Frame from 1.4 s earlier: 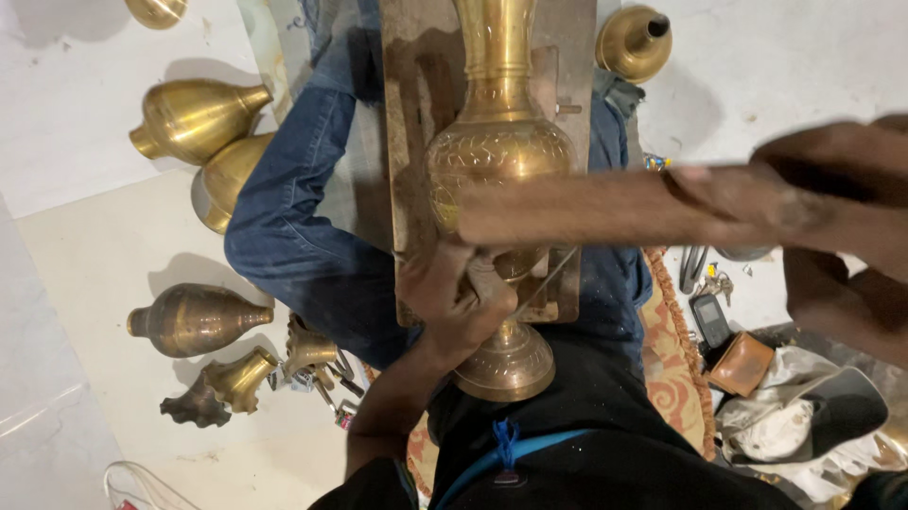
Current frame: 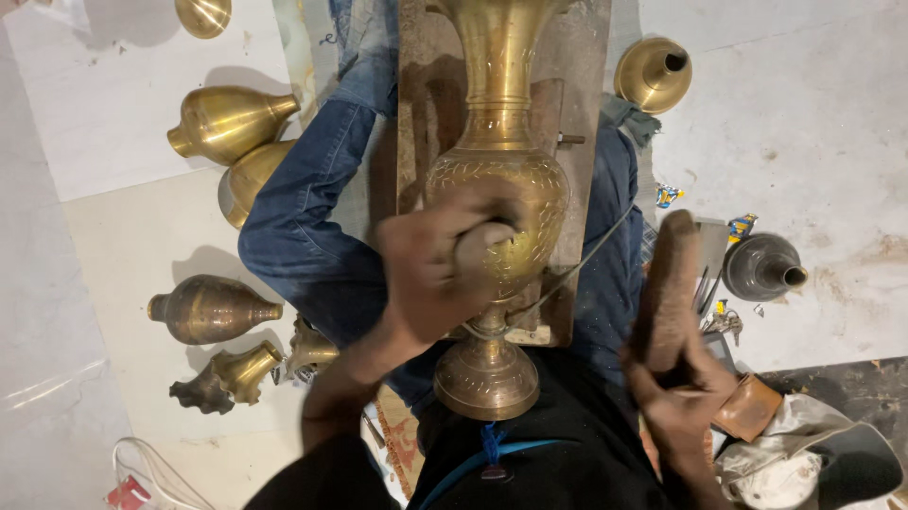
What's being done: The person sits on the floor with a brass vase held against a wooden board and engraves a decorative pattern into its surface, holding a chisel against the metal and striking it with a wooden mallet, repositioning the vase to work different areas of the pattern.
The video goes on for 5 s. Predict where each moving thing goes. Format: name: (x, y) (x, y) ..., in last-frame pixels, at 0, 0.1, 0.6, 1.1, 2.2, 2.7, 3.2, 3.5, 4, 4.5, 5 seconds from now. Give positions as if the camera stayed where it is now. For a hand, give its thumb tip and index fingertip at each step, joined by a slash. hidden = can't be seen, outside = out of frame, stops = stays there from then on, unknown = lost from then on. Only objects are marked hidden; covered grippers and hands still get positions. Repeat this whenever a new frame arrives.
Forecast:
wooden mallet stick: (667, 300) (679, 306) (618, 229) (597, 249) (619, 209) (655, 286) (606, 319) (653, 331) (590, 241) (635, 229) (647, 258)
thin metal chisel: (499, 235) (488, 239) (495, 253) hidden hidden (570, 262) (565, 281) (567, 283) (490, 255) (527, 249) (560, 244)
left hand: (509, 240)/(527, 203) (487, 239)/(476, 207) (480, 254)/(482, 232) (465, 283)/(472, 266) (504, 291)/(498, 271) (547, 236)/(571, 235) (517, 240)/(573, 259) (514, 229)/(577, 249) (474, 261)/(472, 221) (498, 270)/(508, 222) (502, 242)/(549, 231)
right hand: (636, 360)/(672, 310) (617, 357)/(639, 336) (636, 287)/(658, 210) (709, 275)/(613, 206) (716, 281)/(689, 175) (623, 340)/(652, 294) (588, 353)/(613, 324) (594, 351)/(630, 319) (633, 307)/(645, 235) (720, 283)/(706, 210) (676, 327)/(685, 273)

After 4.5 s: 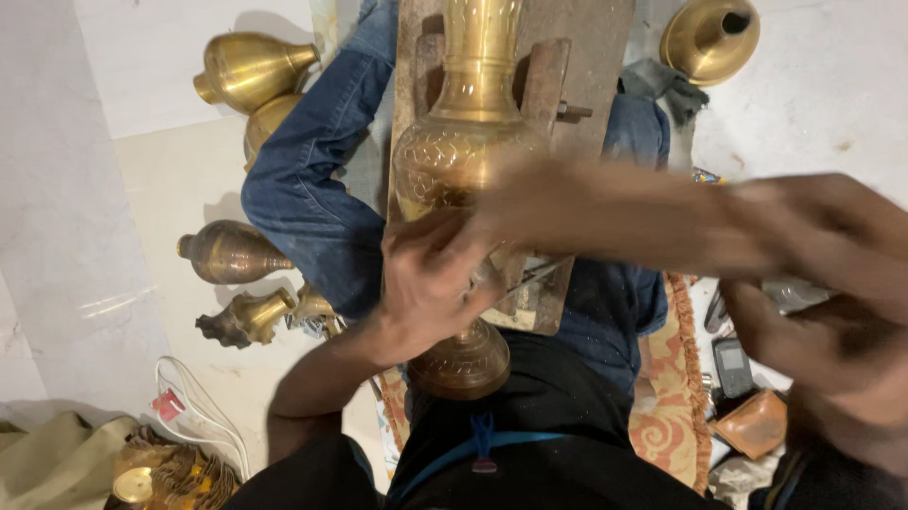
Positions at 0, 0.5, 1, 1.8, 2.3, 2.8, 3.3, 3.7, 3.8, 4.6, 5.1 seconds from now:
wooden mallet stick: (645, 220) (666, 250) (635, 289) (626, 279) (625, 254) (710, 181) (659, 203) (707, 212) (692, 232) (635, 279) (626, 307)
thin metal chisel: (524, 229) (563, 226) (566, 239) (565, 235) (493, 224) (498, 218) (522, 211) (564, 204) (570, 208) (569, 236) (567, 247)
left hand: (496, 247)/(507, 199) (502, 218)/(554, 212) (512, 204)/(582, 208) (503, 200)/(578, 196) (498, 223)/(513, 187) (507, 261)/(491, 201) (504, 247)/(536, 186) (496, 227)/(556, 185) (489, 220)/(556, 184) (496, 209)/(568, 202) (533, 220)/(599, 228)
right hand: (733, 290)/(728, 207) (685, 329)/(706, 272) (619, 346)/(661, 293) (611, 331)/(645, 296) (629, 315)/(662, 256) (712, 282)/(758, 196) (722, 266)/(720, 183) (696, 289)/(707, 254) (683, 301)/(705, 256) (587, 322)/(618, 300) (591, 319)/(624, 305)

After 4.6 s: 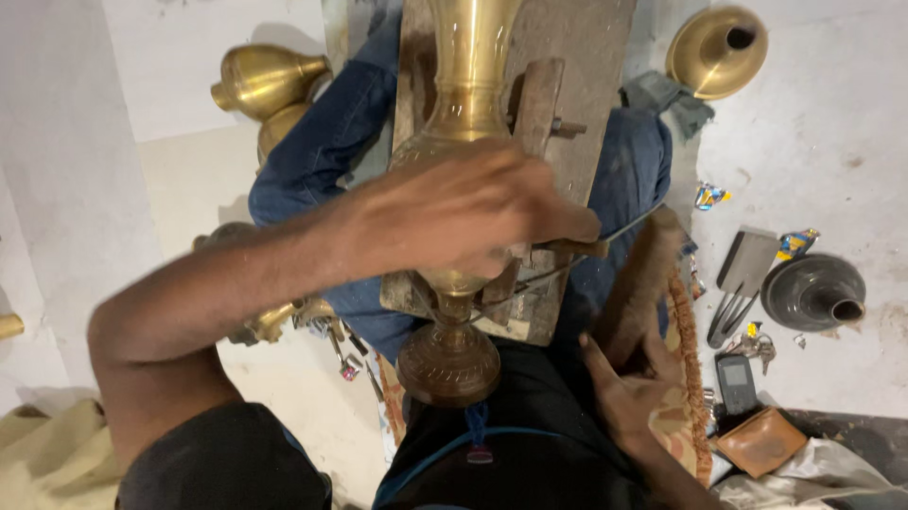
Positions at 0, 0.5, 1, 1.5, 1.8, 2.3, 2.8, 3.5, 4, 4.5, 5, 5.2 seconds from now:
wooden mallet stick: (638, 290) (628, 319) (678, 276) (730, 234) (646, 207) (654, 188) (793, 144) (619, 282) (684, 313) (768, 214) (665, 182) (686, 152)
thin metal chisel: (567, 246) (565, 258) (568, 233) (527, 226) (492, 217) (527, 212) (558, 207) (569, 236) (574, 246) (569, 216) (520, 217) (528, 219)
left hand: (496, 218)/(568, 213) (532, 230)/(595, 241) (487, 215)/(559, 204) (487, 250)/(533, 215) (503, 256)/(457, 208) (504, 261)/(497, 208) (500, 255)/(544, 183) (510, 199)/(593, 198) (520, 223)/(598, 223) (487, 247)/(546, 199) (498, 269)/(521, 195) (511, 282)/(517, 204)
right hand: (589, 332)/(621, 311) (592, 330)/(626, 316) (641, 317)/(662, 306) (689, 298)/(711, 241) (672, 278)/(690, 202) (776, 278)/(765, 195) (738, 288)/(754, 219) (590, 338)/(620, 286) (613, 324)/(643, 316) (695, 287)/(727, 272) (754, 256)/(722, 158) (736, 252)/(690, 183)

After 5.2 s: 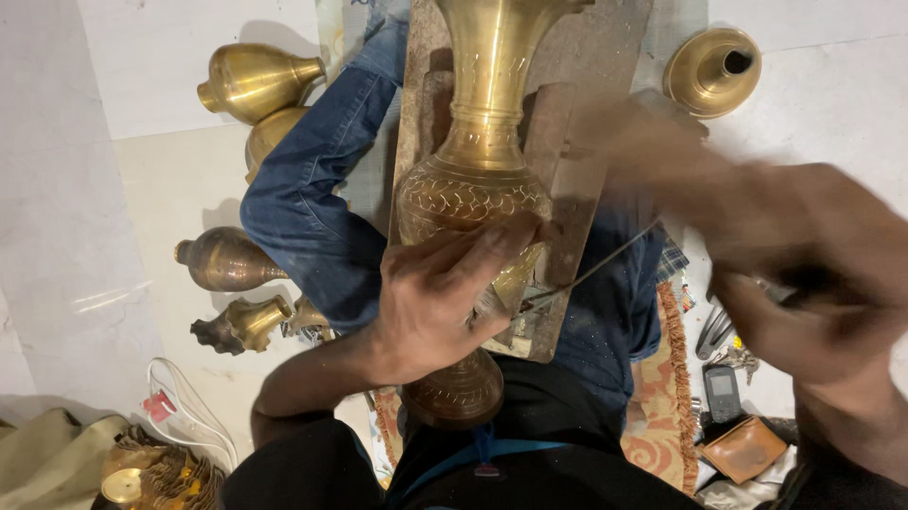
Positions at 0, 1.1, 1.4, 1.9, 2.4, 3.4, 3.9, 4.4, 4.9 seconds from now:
wooden mallet stick: (688, 177) (628, 210) (752, 182) (620, 300) (679, 332) (610, 218) (584, 194) (598, 189) (732, 187)
thin metal chisel: (531, 237) (560, 224) (568, 221) (580, 245) (583, 264) (512, 248) (476, 240) (514, 227) (550, 215)
left hand: (510, 298)/(522, 224) (504, 267)/(514, 210) (500, 268)/(557, 210) (527, 208)/(608, 221) (538, 211)/(605, 239) (521, 300)/(492, 231) (482, 245)/(461, 211) (479, 237)/(477, 196) (497, 239)/(551, 194)
right hand: (733, 276)/(693, 208) (748, 270)/(694, 199) (735, 300)/(747, 246) (595, 356)/(629, 308) (623, 343)/(655, 336) (717, 284)/(714, 195) (655, 273)/(636, 189) (724, 222)/(664, 120) (738, 301)/(757, 213)

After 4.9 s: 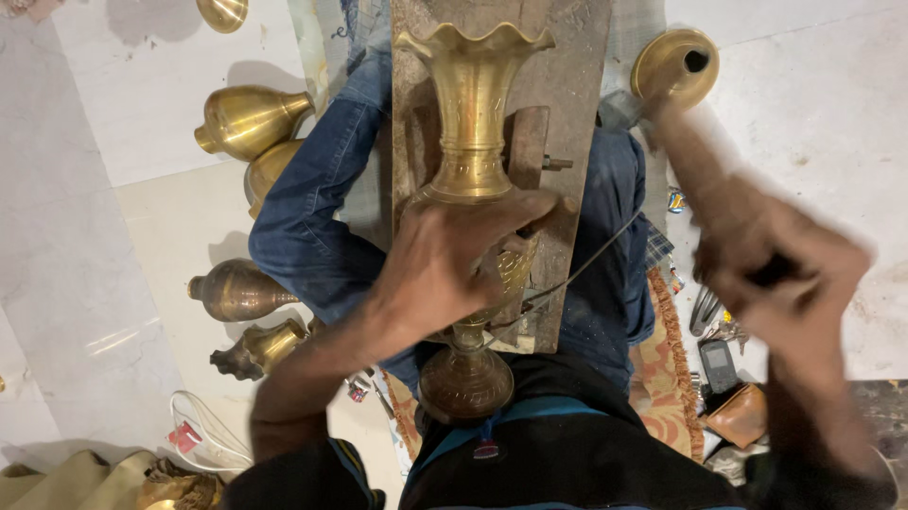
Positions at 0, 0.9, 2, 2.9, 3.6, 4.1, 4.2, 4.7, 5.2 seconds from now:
wooden mallet stick: (702, 177) (733, 202) (599, 161) (650, 188) (609, 107) (544, 178) (529, 174) (551, 154) (641, 151)
thin metal chisel: (539, 221) (547, 215) (478, 229) (539, 216) (497, 219) (495, 235) (494, 237) (489, 229) (535, 197)
left hand: (493, 247)/(538, 202) (477, 238)/(537, 197) (473, 235)/(464, 216) (494, 221)/(547, 191) (496, 259)/(484, 199) (490, 248)/(492, 226) (487, 247)/(483, 224) (490, 233)/(480, 215) (486, 235)/(535, 172)
right hand: (719, 280)/(728, 199) (717, 284)/(714, 233) (718, 214)/(664, 134) (689, 263)/(693, 188) (733, 173)/(628, 106) (704, 205)/(594, 138) (694, 199)/(599, 132) (693, 165)/(587, 111) (701, 226)/(684, 149)

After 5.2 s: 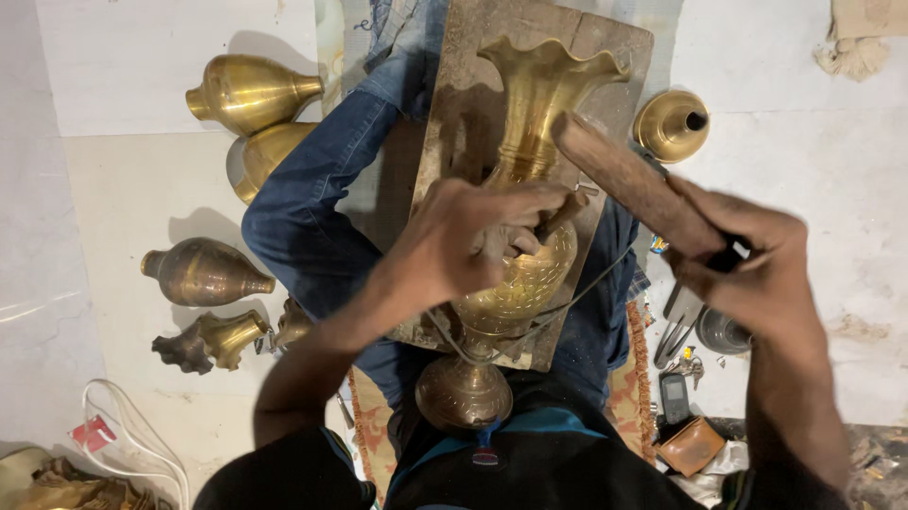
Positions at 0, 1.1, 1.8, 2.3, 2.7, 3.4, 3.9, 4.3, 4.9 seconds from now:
large engraved brass vase: (516, 238) (516, 238) (516, 238) (516, 238) (516, 238) (511, 238) (525, 218) (525, 226) (525, 231)
wooden mallet stick: (643, 191) (593, 163) (620, 143) (668, 163) (717, 208) (478, 394) (510, 355) (534, 357) (528, 405)
thin metal chisel: (556, 218) (516, 233) (529, 212) (543, 208) (375, 215) (317, 279) (403, 260) (411, 258) (544, 205)
left hand: (513, 247)/(551, 195) (520, 266)/(501, 214) (517, 239)/(531, 180) (519, 235)/(545, 181) (393, 220)/(378, 196) (329, 261)/(305, 253) (426, 270)/(410, 247) (421, 267)/(405, 239) (525, 213)/(581, 186)
right hand: (685, 268)/(684, 196) (722, 187)/(630, 131) (743, 192)/(672, 111) (763, 214)/(717, 125) (680, 215)/(677, 209) (517, 410)/(518, 376) (541, 390)/(547, 348) (543, 380)/(544, 354) (536, 393)/(545, 377)

